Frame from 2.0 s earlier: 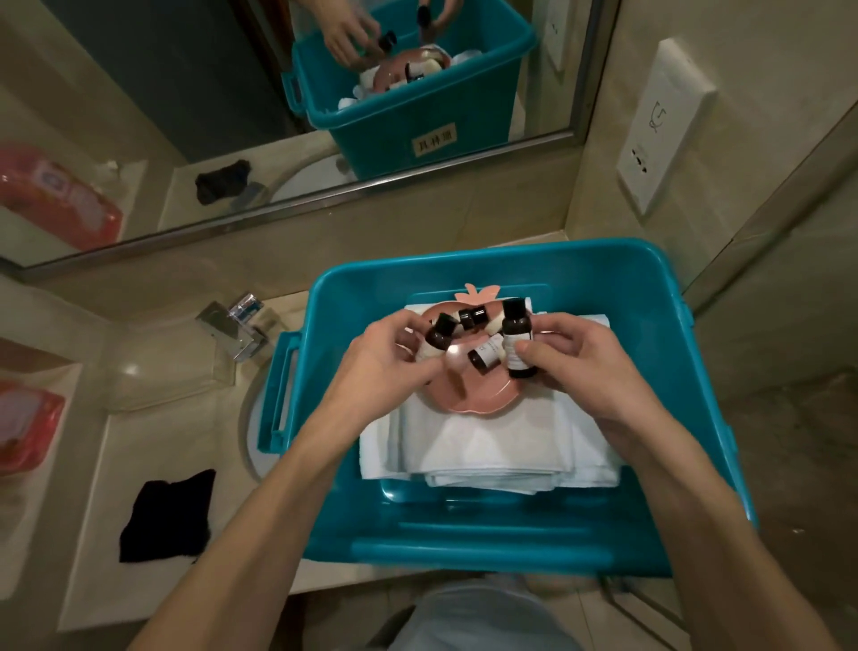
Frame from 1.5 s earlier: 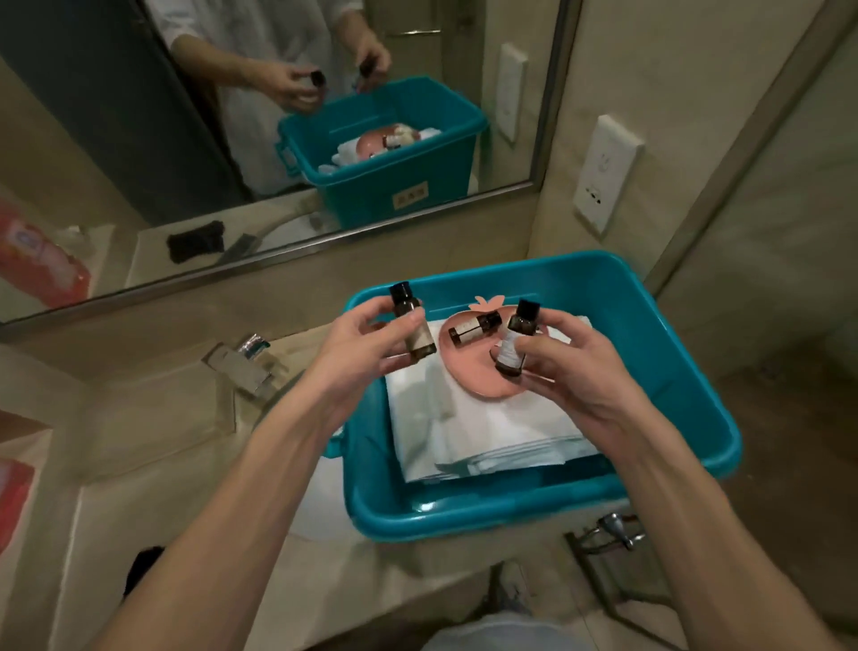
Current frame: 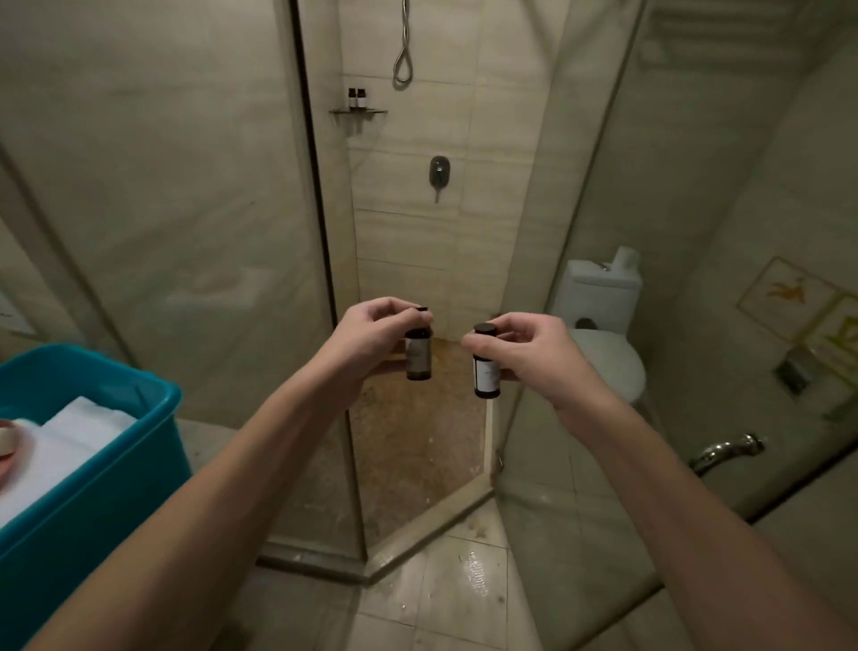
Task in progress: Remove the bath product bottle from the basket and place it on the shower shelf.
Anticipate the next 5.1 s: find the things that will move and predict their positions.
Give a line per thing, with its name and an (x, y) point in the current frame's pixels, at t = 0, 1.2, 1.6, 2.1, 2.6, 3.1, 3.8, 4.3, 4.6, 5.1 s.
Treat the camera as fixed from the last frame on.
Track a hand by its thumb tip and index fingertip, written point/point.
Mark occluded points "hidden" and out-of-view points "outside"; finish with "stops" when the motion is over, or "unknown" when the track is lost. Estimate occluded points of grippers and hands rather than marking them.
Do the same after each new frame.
small brown bottle with beige label: (418, 348) (462, 163) (436, 134) (393, 121) (348, 99) stops
small brown bottle with white label: (487, 362) (494, 165) (471, 133) (424, 124) (379, 98) (379, 95) (374, 99) (364, 95) stops
left hand: (433, 313)/(429, 318) (472, 141)/(463, 146) (445, 115)/(434, 116) (401, 104)/(392, 105) (353, 85)/(347, 84) (358, 85)/(352, 85) (359, 87)/(354, 86) (354, 88)/(350, 88) (355, 93)/(351, 92) (356, 103)/(346, 96)
right hand: (463, 338)/(473, 340) (488, 139)/(487, 147) (463, 110)/(462, 121) (417, 103)/(417, 110) (373, 81)/(374, 87) (374, 81)/(375, 86) (369, 87)/(370, 91) (357, 85)/(360, 89) (355, 89)/(358, 93) (358, 102)/(364, 100)

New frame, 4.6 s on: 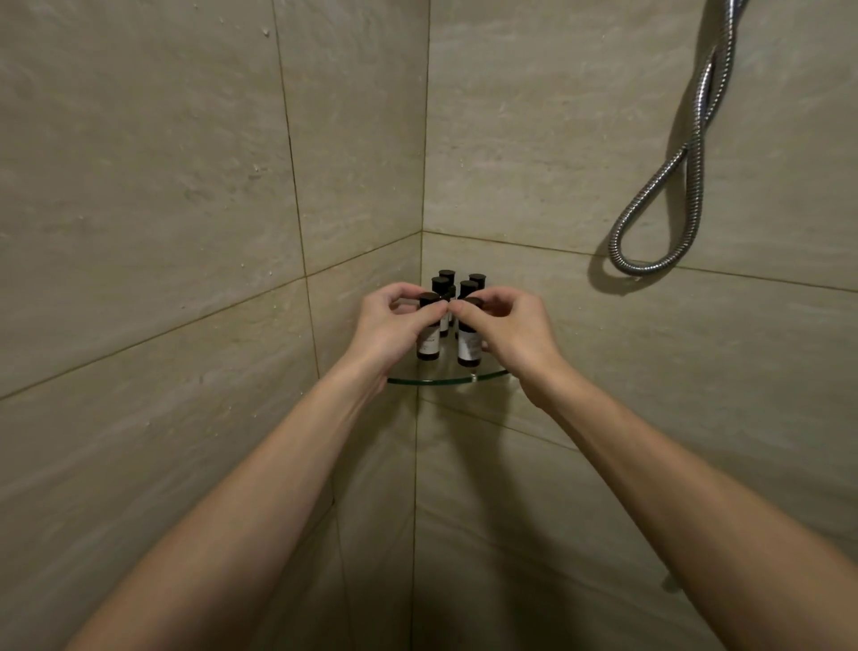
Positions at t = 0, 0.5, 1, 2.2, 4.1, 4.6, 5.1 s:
small brown bottle with white label: (469, 334) (467, 329) (465, 326) (456, 322) hidden hidden hidden
left hand: (446, 306)/(434, 298) (447, 340)/(417, 305) (438, 336)/(417, 318) (429, 341)/(408, 312) outside unknown
right hand: (447, 298)/(458, 306) (453, 341)/(479, 321) (456, 348)/(467, 336) (469, 342)/(476, 335) unknown

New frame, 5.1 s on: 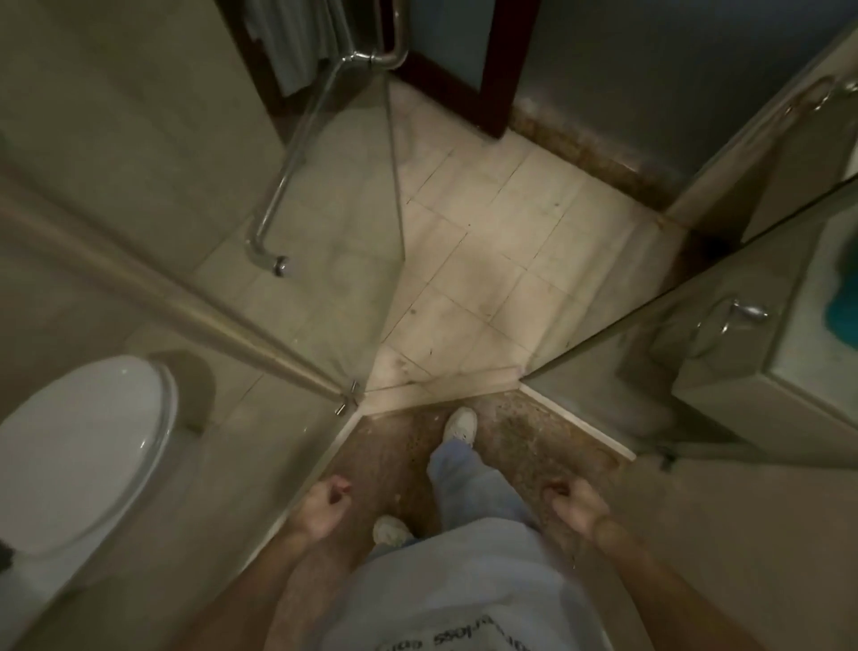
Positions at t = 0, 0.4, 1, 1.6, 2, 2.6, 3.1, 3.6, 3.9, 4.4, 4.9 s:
left hand: (345, 502)/(349, 494) (400, 381)/(393, 382) (459, 203)/(449, 215) (521, 119)/(522, 123) (606, 97)/(609, 103) outside outside outside outside outside outside
right hand: (545, 499)/(539, 500) (525, 345)/(525, 352) (551, 247)/(550, 249) (615, 221)/(612, 231) (829, 97)/(825, 99) outside outside outside outside outside outside

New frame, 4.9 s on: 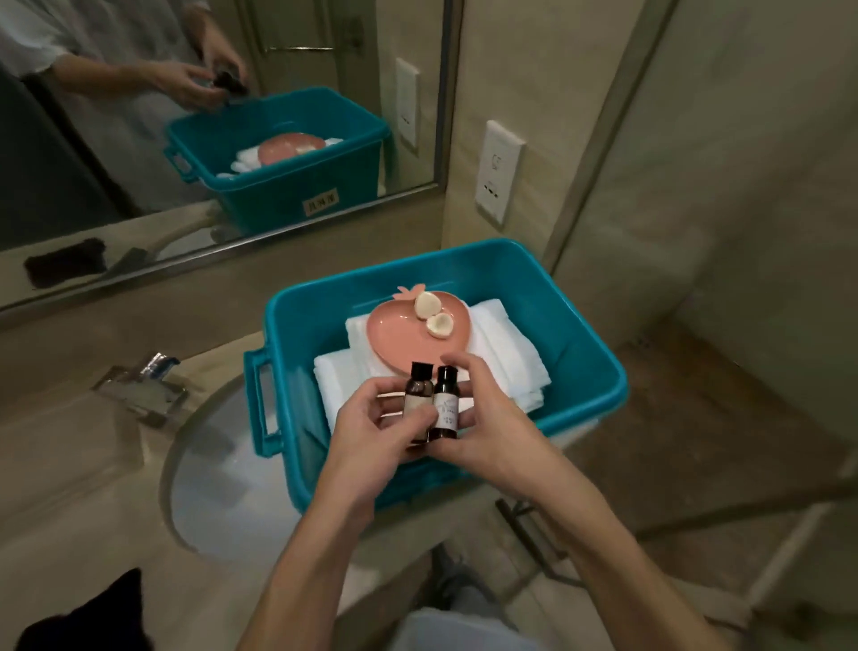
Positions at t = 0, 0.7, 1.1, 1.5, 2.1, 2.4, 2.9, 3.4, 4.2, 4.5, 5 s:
small brown bottle with beige label: (418, 400) (751, 553) outside outside outside outside outside outside outside outside outside
small brown bottle with white label: (445, 403) outside outside outside outside outside outside outside outside outside outside
left hand: (432, 408)/(420, 386) (781, 562)/(790, 530) outside outside outside outside outside outside outside outside outside
right hand: (420, 447)/(434, 359) outside outside outside outside outside outside outside outside outside outside

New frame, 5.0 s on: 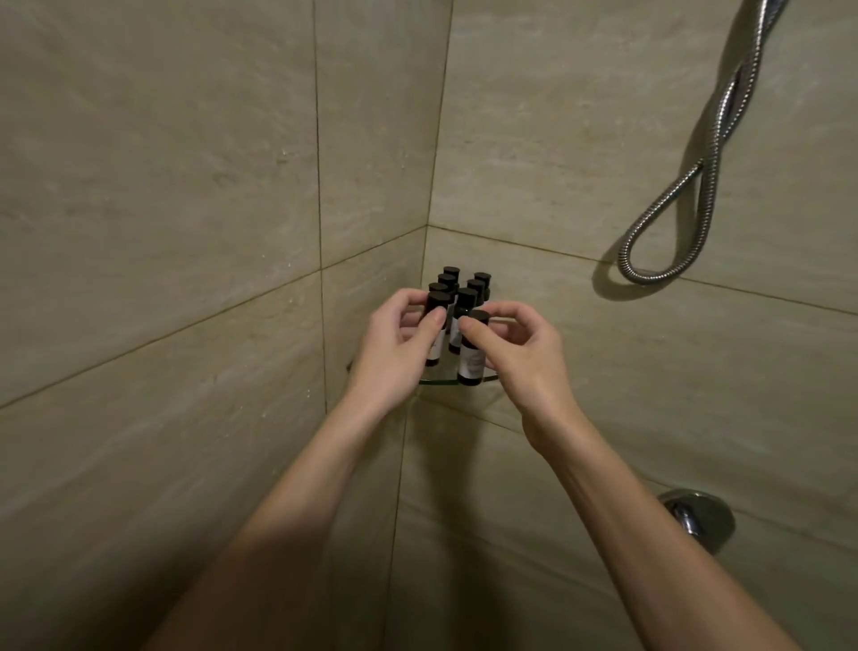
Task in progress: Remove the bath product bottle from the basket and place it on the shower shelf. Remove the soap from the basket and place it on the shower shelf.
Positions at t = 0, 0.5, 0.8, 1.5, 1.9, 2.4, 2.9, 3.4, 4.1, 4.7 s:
small brown bottle with white label: (473, 349) (460, 343) (460, 341) (456, 335) (454, 334) (453, 333) hidden hidden hidden hidden
left hand: (440, 309)/(437, 301) (431, 321)/(428, 302) (430, 351)/(399, 301) (430, 344)/(404, 311) (433, 345)/(407, 316) (389, 464)/(385, 442) outside outside outside unknown
right hand: (462, 320)/(476, 311) (450, 321)/(464, 308) (451, 357)/(475, 328) (443, 351)/(458, 341) (438, 351)/(456, 344) (522, 519)/(529, 496) outside outside unknown

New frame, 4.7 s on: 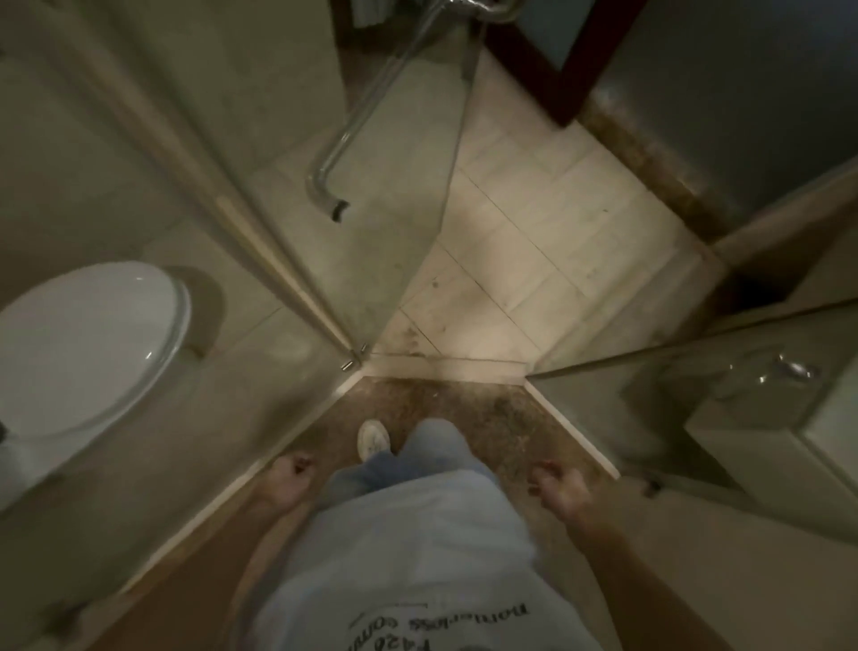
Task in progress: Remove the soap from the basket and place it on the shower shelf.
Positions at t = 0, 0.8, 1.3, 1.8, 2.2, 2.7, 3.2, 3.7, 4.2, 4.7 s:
left hand: (313, 473)/(319, 470) (476, 239)/(478, 242) (557, 149)/(551, 155) (726, 69)/(721, 79) (813, 126)/(804, 133) outside outside outside outside outside
right hand: (535, 479)/(529, 479) (615, 291)/(605, 301) (745, 204)/(736, 205) (687, 260)/(682, 254) outside outside outside outside outside outside

